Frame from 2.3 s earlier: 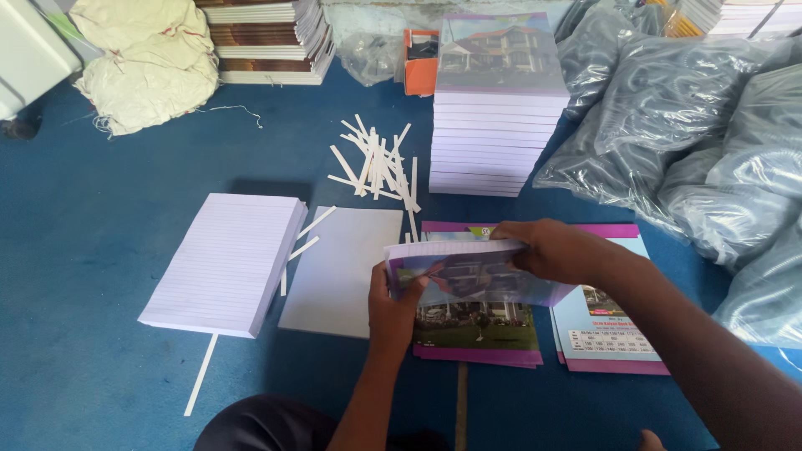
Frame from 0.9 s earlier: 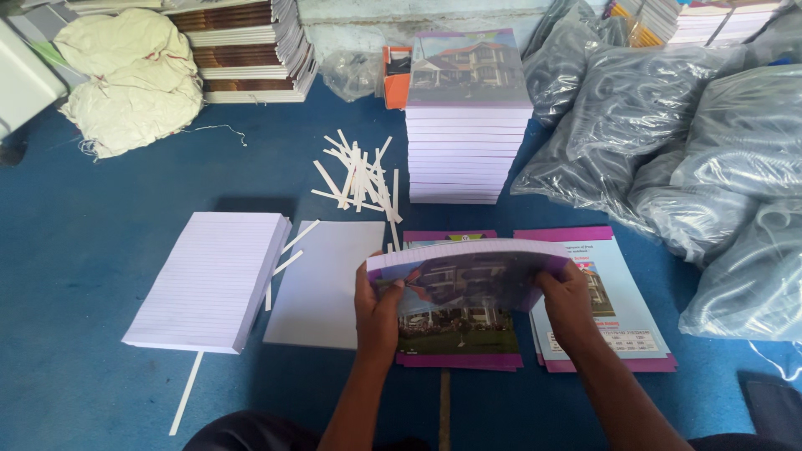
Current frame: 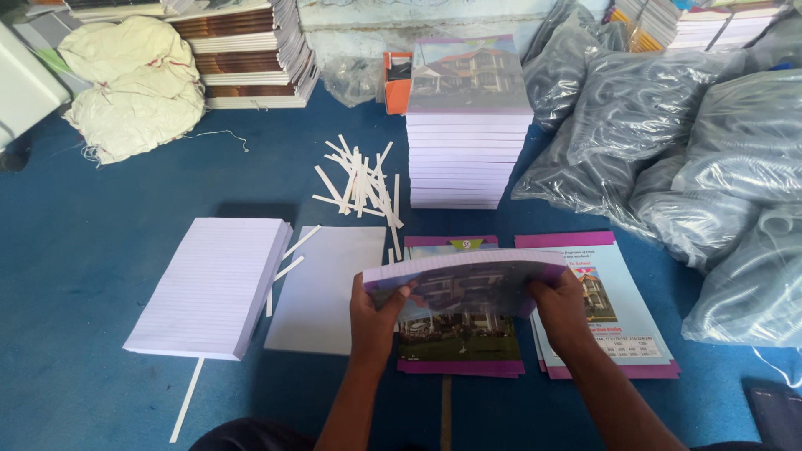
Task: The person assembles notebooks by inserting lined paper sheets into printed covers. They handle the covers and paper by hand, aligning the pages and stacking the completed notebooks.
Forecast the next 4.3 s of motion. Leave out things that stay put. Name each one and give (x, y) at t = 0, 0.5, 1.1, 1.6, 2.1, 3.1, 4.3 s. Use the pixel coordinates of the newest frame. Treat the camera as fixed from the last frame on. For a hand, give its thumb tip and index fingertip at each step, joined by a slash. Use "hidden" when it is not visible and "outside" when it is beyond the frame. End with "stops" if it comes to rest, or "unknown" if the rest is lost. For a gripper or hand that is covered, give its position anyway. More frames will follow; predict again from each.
assembled notebook with house cover: (461, 282) (464, 279) (464, 278) (463, 280) (458, 277) (456, 290) (475, 266)
left hand: (406, 289)/(391, 271) (409, 289)/(395, 275) (408, 290)/(397, 274) (408, 289)/(396, 273) (408, 290)/(399, 273) (409, 294)/(391, 280) (429, 278)/(423, 272)
right hand: (531, 286)/(527, 273) (528, 292)/(519, 281) (526, 288)/(519, 277) (525, 291)/(519, 279) (515, 269)/(527, 213) (453, 289)/(452, 278) (491, 277)/(497, 275)

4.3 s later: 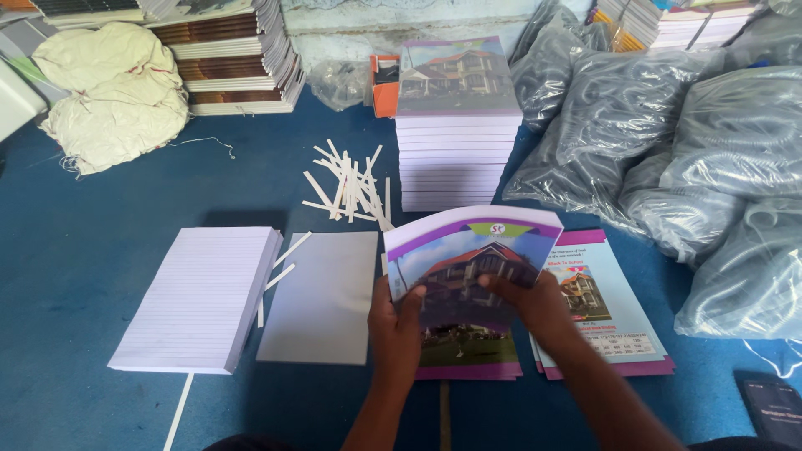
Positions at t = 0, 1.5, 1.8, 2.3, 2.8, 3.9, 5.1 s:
assembled notebook with house cover: (466, 273) (461, 290) (461, 291) (459, 294) (457, 296) (457, 297) (446, 238)
left hand: (420, 287)/(414, 281) (418, 286)/(409, 272) (420, 293)/(398, 268) (413, 319)/(401, 297) (409, 317)/(385, 290) (405, 322)/(386, 304) (401, 307)/(386, 301)
right hand: (483, 283)/(489, 281) (480, 287)/(494, 270) (477, 294)/(490, 286) (488, 317)/(493, 289) (490, 323)/(496, 297) (495, 319)/(495, 302) (497, 312)/(500, 303)

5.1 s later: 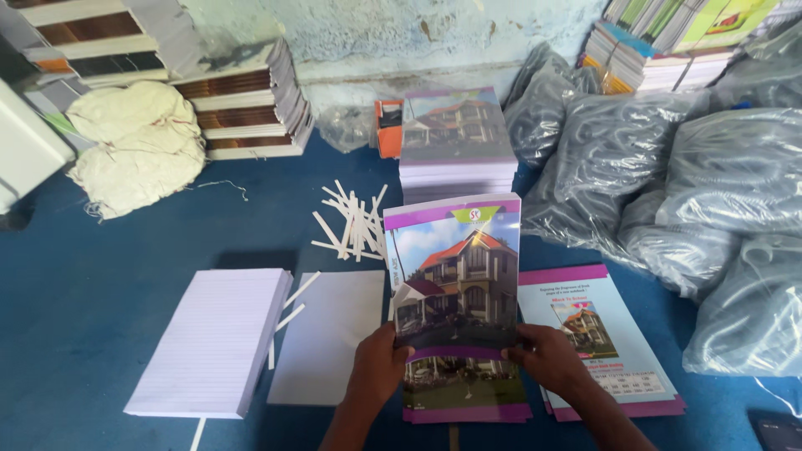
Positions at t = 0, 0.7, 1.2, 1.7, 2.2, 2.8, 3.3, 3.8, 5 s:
assembled notebook with house cover: (455, 278) (463, 213) (465, 119) (455, 102) (452, 113) stops
left hand: (412, 348)/(396, 342) (408, 299)/(404, 290) (410, 183)/(405, 178) (408, 147)/(405, 147) (409, 153)/(406, 151) (409, 153)/(403, 156) (411, 154)/(402, 160) (410, 151)/(406, 157) (410, 154)/(406, 155)
right hand: (507, 353)/(510, 344) (532, 302)/(533, 304) (536, 191)/(535, 189) (516, 147)/(517, 150) (506, 154)/(507, 157) (503, 153)/(508, 159) (507, 153)/(506, 156) (508, 151)/(508, 154) (503, 155)/(506, 158)

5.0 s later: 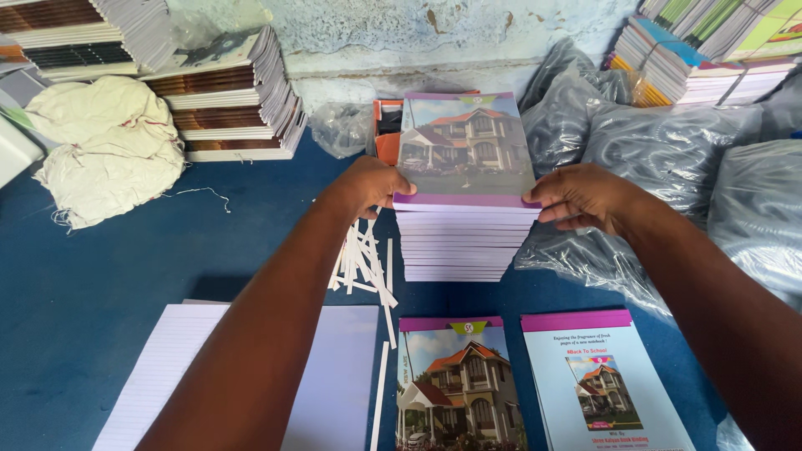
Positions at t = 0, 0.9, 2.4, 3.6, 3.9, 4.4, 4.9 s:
bundle of lined paper sheets: (157, 370) (157, 370) (157, 370) (157, 370) (157, 370) (157, 370) (175, 383)
printed house cover sheet: (461, 388) (461, 388) (461, 388) (460, 406) stops
left hand: (414, 191)/(408, 188) (417, 194)/(421, 173) (401, 405)/(398, 376) outside (365, 447)/(365, 437) outside/(203, 433) (217, 446)/(185, 435)
right hand: (527, 198)/(530, 197) (521, 189)/(543, 158) (531, 409)/(528, 389) outside/(495, 439) stops

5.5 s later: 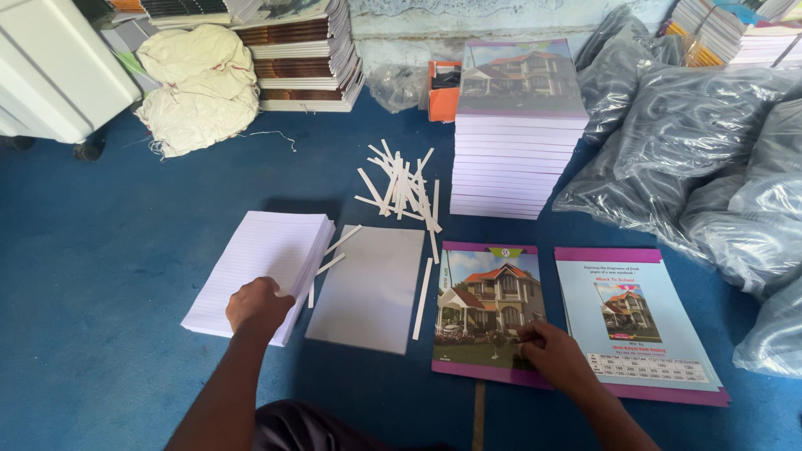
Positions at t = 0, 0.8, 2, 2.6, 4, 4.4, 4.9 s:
bundle of lined paper sheets: (259, 269) (259, 267) (248, 266) (247, 262) (280, 239) (370, 245) (457, 292)
left hand: (290, 303)/(275, 292) (293, 300)/(278, 299) (281, 295)/(271, 302) (284, 289)/(271, 298) (229, 291)/(203, 295) (304, 281)/(303, 287) (407, 299)/(412, 310)
right hand: (523, 347)/(522, 336) (525, 343)/(522, 333) (300, 266)/(304, 270) (276, 269)/(287, 269) (324, 250)/(332, 233) (418, 259)/(423, 241) (506, 305)/(508, 286)

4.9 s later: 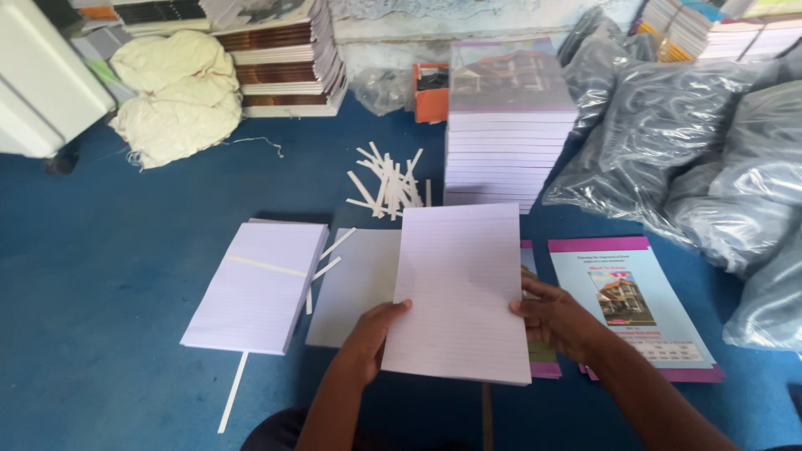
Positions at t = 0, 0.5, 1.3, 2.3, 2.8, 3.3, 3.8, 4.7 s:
bundle of lined paper sheets: (459, 291) (468, 308) (470, 322) (465, 307) (457, 297) (468, 293) (488, 298) (489, 327)
printed house cover sheet: (539, 338) (539, 338) (539, 338) (536, 299) (531, 298) (568, 273) (634, 248) (506, 291)
left hand: (409, 301)/(414, 312) (436, 326)/(423, 319) (442, 335)/(429, 327) (436, 325)/(422, 311) (428, 317)/(412, 305) (439, 313)/(426, 303) (460, 314)/(445, 305) (454, 331)/(449, 317)
right hand: (508, 301)/(507, 282) (520, 324)/(517, 304) (519, 331)/(522, 316) (529, 331)/(556, 324) (544, 323)/(556, 323) (612, 285)/(613, 280) (699, 276)/(704, 273) (558, 312)/(554, 320)

